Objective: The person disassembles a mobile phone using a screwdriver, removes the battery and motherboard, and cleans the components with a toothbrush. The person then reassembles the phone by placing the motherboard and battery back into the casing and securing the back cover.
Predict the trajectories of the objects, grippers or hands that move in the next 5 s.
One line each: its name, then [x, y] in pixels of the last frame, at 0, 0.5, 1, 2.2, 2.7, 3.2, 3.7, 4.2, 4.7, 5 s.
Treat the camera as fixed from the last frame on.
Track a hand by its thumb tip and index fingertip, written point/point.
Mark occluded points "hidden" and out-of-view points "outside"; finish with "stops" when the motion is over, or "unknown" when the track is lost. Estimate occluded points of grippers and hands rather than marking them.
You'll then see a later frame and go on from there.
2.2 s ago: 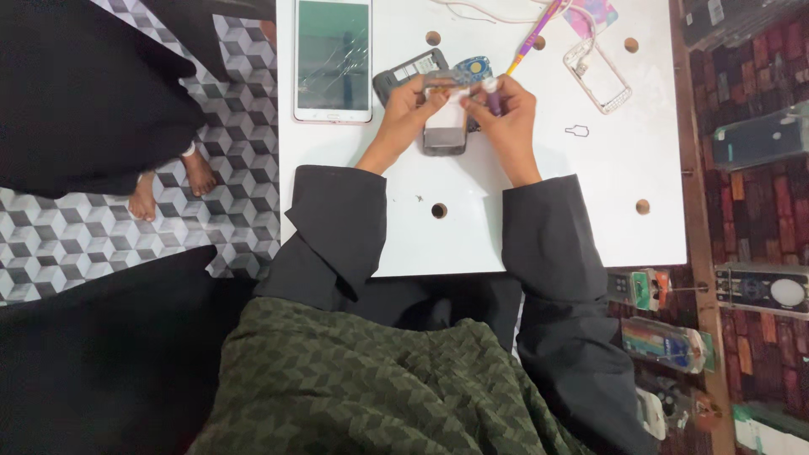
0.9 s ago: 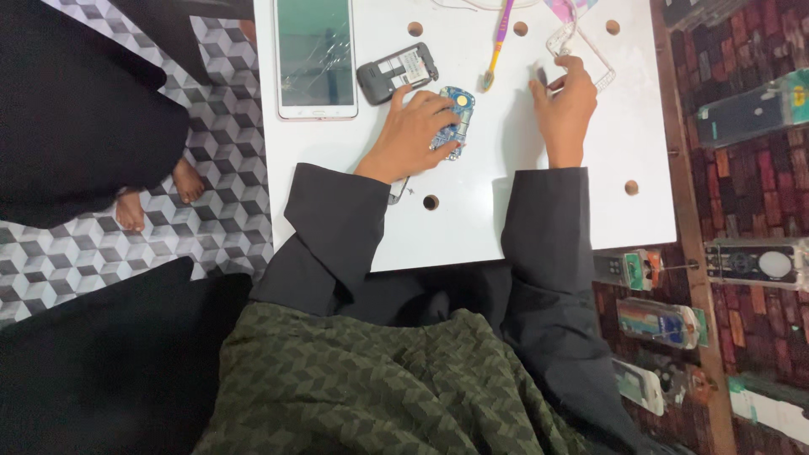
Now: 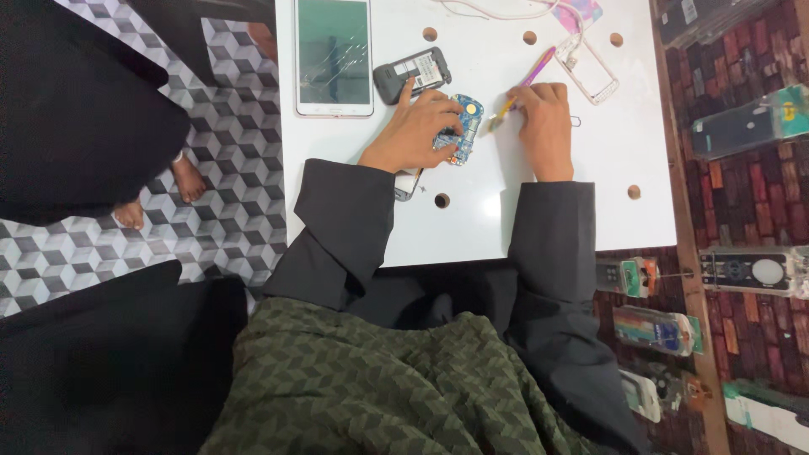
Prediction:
blue phone motherboard: [460, 129] [460, 140] [460, 151] [463, 157] [463, 158] [462, 158] [460, 160] [458, 160] [463, 156] [459, 130]
yellow and purple toothbrush: [522, 86] [569, 123] [500, 194] [497, 208] [506, 205] [503, 199] [512, 187] [501, 193] [526, 198] [512, 205]
purple and white screwdriver: [524, 83] [502, 91] stops
left hand: [452, 152]/[453, 137] [451, 164]/[453, 147] [436, 164]/[464, 148] [429, 157]/[469, 153] [427, 160]/[466, 154] [428, 158]/[473, 142] [441, 146]/[475, 106] [449, 150]/[478, 101] [459, 172]/[471, 124] [464, 144]/[453, 118]
right hand: [526, 111]/[513, 93] [559, 126]/[554, 122] [504, 208]/[503, 185] [507, 229]/[495, 200] [512, 229]/[499, 198] [509, 227]/[495, 196] [512, 211]/[502, 188] [506, 207]/[496, 179] [534, 214]/[534, 187] [519, 227]/[517, 198]

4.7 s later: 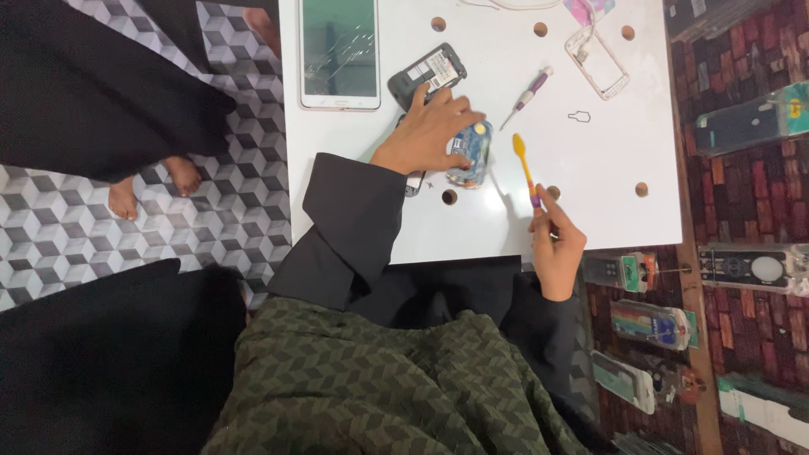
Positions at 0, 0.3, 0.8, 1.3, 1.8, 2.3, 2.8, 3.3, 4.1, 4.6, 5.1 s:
blue phone motherboard: [469, 153] [465, 126] [467, 139] [469, 139] [475, 148] [476, 147] [477, 148] [476, 149] [479, 144] [487, 140] [477, 165]
yellow and purple toothbrush: [535, 197] [520, 204] [520, 208] [496, 209] [490, 219] [502, 219] [497, 213] [497, 210] [570, 229] [540, 228] [512, 215]
left hand: [465, 168]/[479, 121] [470, 140]/[460, 114] [459, 142]/[455, 130] [445, 141]/[467, 134] [463, 155]/[470, 143] [462, 154]/[471, 140] [463, 152]/[472, 142] [461, 153]/[470, 144] [476, 177]/[481, 137] [469, 138]/[488, 115] [462, 163]/[480, 153]
right hand: [540, 213]/[541, 186] [525, 226]/[525, 197] [520, 231]/[521, 200] [500, 233]/[501, 199] [506, 237]/[496, 212] [504, 238]/[517, 193] [502, 240]/[504, 195] [500, 236]/[499, 192] [566, 248]/[584, 213] [539, 248]/[548, 213] [514, 236]/[515, 206]

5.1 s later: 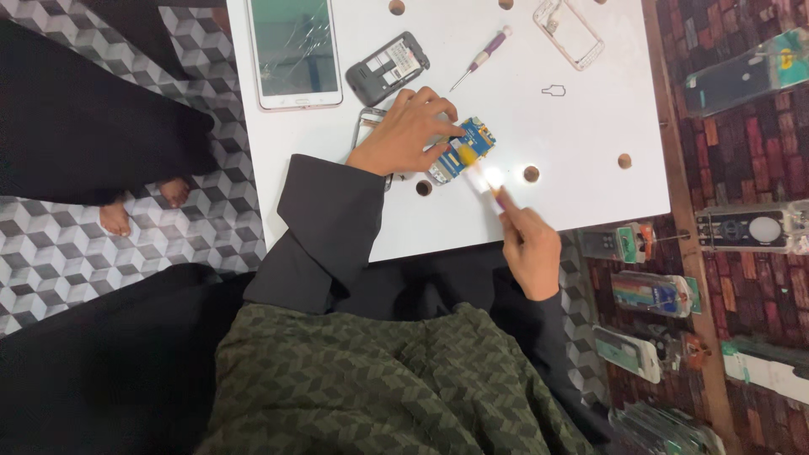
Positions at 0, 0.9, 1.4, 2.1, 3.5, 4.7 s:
yellow and purple toothbrush: [499, 198] [532, 189] [512, 205] [523, 196] [504, 208] [503, 188]
left hand: [445, 150]/[462, 137] [445, 153]/[459, 144] [456, 173]/[467, 139] [447, 200]/[470, 149] [439, 201]/[470, 135] [441, 198]/[472, 112]
right hand: [504, 220]/[502, 190] [528, 215]/[528, 191] [520, 225]/[523, 195] [518, 223]/[514, 195] [515, 228]/[506, 204] [504, 212]/[501, 184]

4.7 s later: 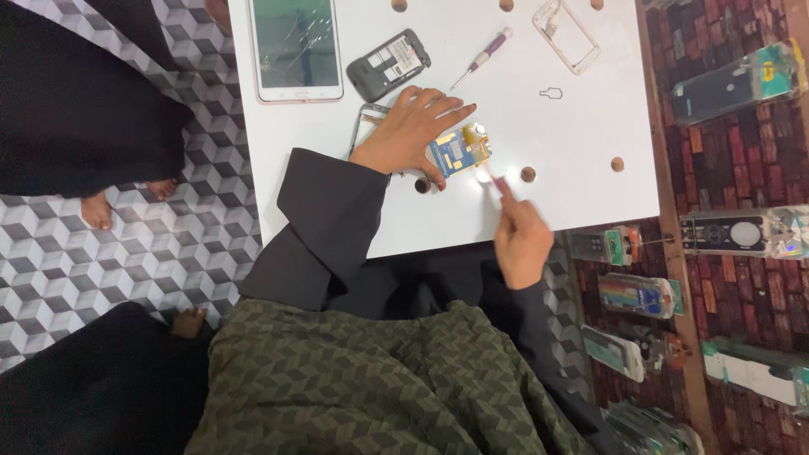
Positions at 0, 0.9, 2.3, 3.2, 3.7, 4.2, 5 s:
blue phone motherboard: [458, 150] [463, 150] [457, 139] [453, 138] [505, 151] [474, 157] [470, 139]
yellow and purple toothbrush: [501, 185] [526, 194] [493, 216] [541, 209] [523, 219] [484, 224] [490, 224]
left hand: [439, 193]/[472, 108] [445, 186]/[468, 116] [455, 146]/[468, 123] [435, 132]/[478, 123] [441, 133]/[454, 132] [456, 166]/[480, 141] [460, 159]/[462, 128]
right hand: [502, 208]/[499, 180] [533, 214]/[540, 189] [499, 233]/[502, 211] [544, 227]/[555, 206] [529, 234]/[537, 213] [495, 240]/[494, 217] [503, 239]/[505, 215]

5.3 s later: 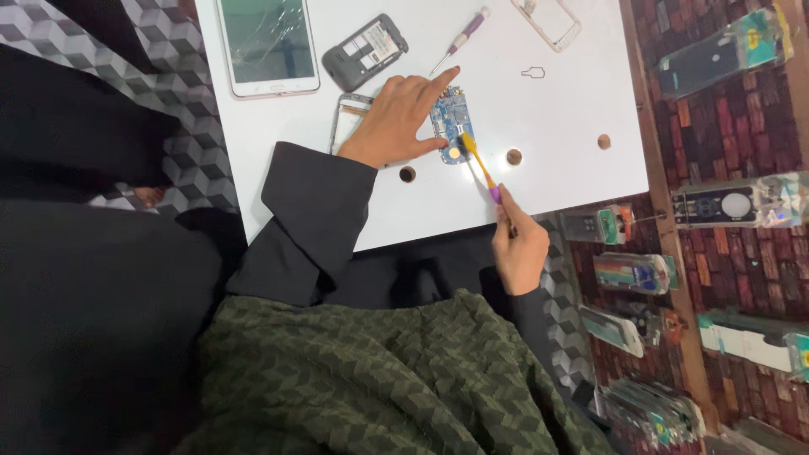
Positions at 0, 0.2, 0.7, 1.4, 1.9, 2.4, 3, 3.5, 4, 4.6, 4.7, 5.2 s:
blue phone motherboard: [453, 125] [451, 127] [451, 126] [448, 127] [435, 123] [435, 120] [430, 123] [443, 133] [443, 133] [443, 133] [443, 133] [472, 111]
yellow and purple toothbrush: [494, 192] [492, 184] [491, 164] [495, 151] [497, 171] [471, 186] [484, 185] [535, 175] [529, 180] [511, 183] [463, 203] [480, 195]
phone screen assembly with dark frame: [351, 123] [351, 123] [351, 123] [351, 123] [351, 123] [351, 123] [351, 123] [351, 123] [359, 147] [384, 104] [393, 104] [400, 130]
left hand: [446, 147]/[454, 71] [446, 149]/[454, 69] [443, 149]/[454, 70] [437, 146]/[456, 71] [407, 132]/[458, 92] [410, 133]/[456, 102] [405, 138]/[446, 113] [390, 75]/[400, 52] [373, 110]/[372, 104] [371, 61]/[369, 55] [374, 64]/[371, 57] [380, 111]/[383, 94]
right hand: [497, 213]/[499, 188] [498, 208]/[497, 181] [492, 187]/[491, 161] [504, 171]/[506, 151] [509, 188]/[507, 166] [497, 207]/[485, 178] [496, 205]/[490, 183] [536, 196]/[540, 174] [533, 199]/[536, 178] [508, 207]/[513, 190] [479, 220]/[475, 210] [490, 212]/[487, 192]

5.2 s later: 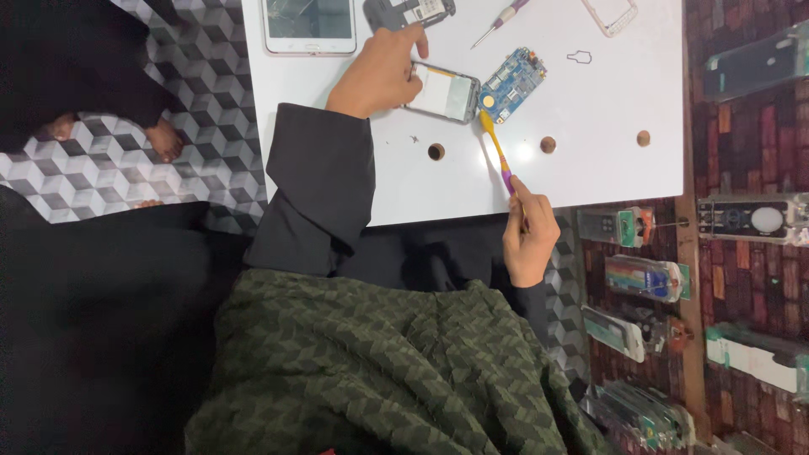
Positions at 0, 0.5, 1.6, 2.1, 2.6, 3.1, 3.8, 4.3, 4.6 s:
blue phone motherboard: [511, 86] [530, 81] stops
yellow and purple toothbrush: [507, 178] [493, 167] [507, 169] [508, 184] [453, 177] [447, 171] [456, 196] [451, 195] [479, 220]
phone screen assembly with dark frame: [439, 92] [462, 110] [459, 113] [452, 114] [457, 109] [455, 110] [448, 108] stops
left hand: [411, 77]/[416, 58] [444, 111]/[461, 80] [440, 127]/[451, 98] [439, 128]/[436, 102] [438, 117]/[420, 99] stops
right hand: [515, 198]/[516, 176] [499, 195]/[502, 167] [509, 198]/[513, 168] [515, 209]/[518, 184] [465, 204]/[462, 177] [459, 203]/[454, 171] [465, 222]/[460, 192] [461, 220]/[455, 191] [495, 240]/[495, 217]

